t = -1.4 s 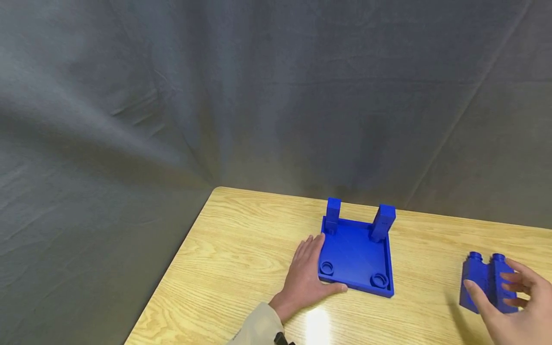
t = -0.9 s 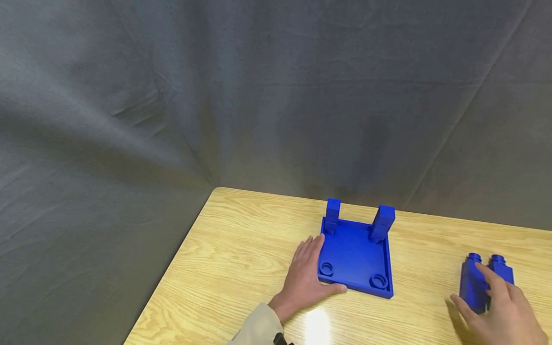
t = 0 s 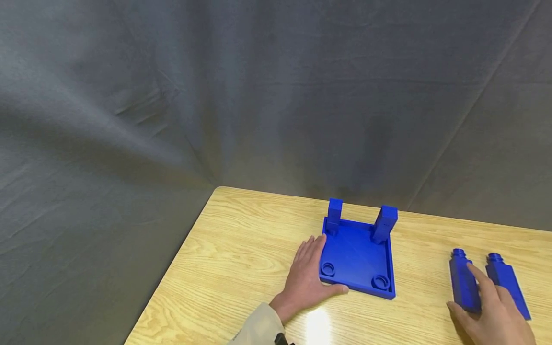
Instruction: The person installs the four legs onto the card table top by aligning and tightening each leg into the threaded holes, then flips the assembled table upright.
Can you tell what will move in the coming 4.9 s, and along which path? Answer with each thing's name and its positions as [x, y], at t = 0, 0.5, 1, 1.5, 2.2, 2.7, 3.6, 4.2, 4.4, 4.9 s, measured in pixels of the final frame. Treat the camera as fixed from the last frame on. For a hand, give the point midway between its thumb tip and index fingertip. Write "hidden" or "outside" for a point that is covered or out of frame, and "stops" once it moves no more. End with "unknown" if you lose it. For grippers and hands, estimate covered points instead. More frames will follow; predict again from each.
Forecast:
blue table leg: [464, 282] [461, 279] [467, 272] [471, 279] [380, 256] [337, 256] [331, 257] stops
right hand: [469, 287] [479, 286] [496, 273] [495, 265] [393, 243] [348, 239] [334, 245] [339, 247] [339, 248] [337, 240]

